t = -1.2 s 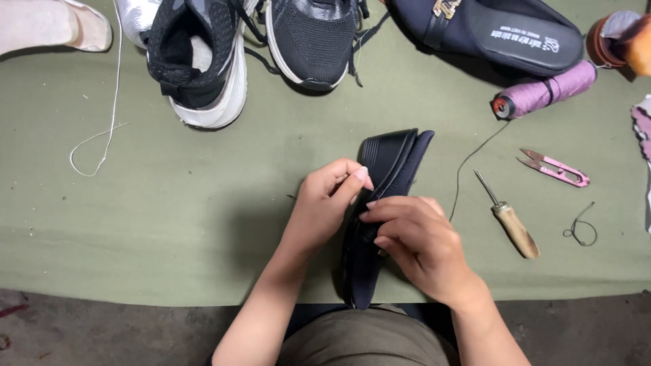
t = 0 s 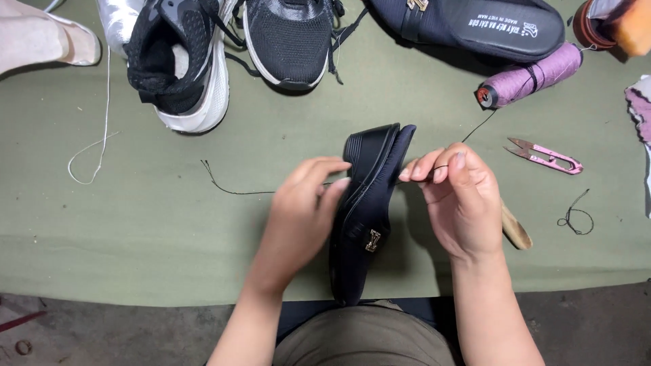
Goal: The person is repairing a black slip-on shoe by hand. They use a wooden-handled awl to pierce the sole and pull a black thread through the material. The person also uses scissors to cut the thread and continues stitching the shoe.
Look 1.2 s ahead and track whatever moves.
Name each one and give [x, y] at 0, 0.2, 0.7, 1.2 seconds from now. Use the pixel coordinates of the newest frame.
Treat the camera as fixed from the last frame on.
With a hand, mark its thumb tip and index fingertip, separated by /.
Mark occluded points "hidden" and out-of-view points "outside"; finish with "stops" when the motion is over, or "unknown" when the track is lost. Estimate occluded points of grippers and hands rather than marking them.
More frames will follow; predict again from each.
black slip-on shoe with gold buckle: [368, 208] [370, 209] [365, 211] [345, 209]
black stitching thread: [328, 184] [279, 194] [278, 195] [257, 194]
left hand: [337, 180]/[341, 171] [363, 188]/[340, 191] [345, 177]/[342, 192] [310, 169]/[316, 189]
right hand: [457, 158]/[440, 181] [456, 153]/[439, 175] [404, 149]/[390, 141] [345, 175]/[345, 155]

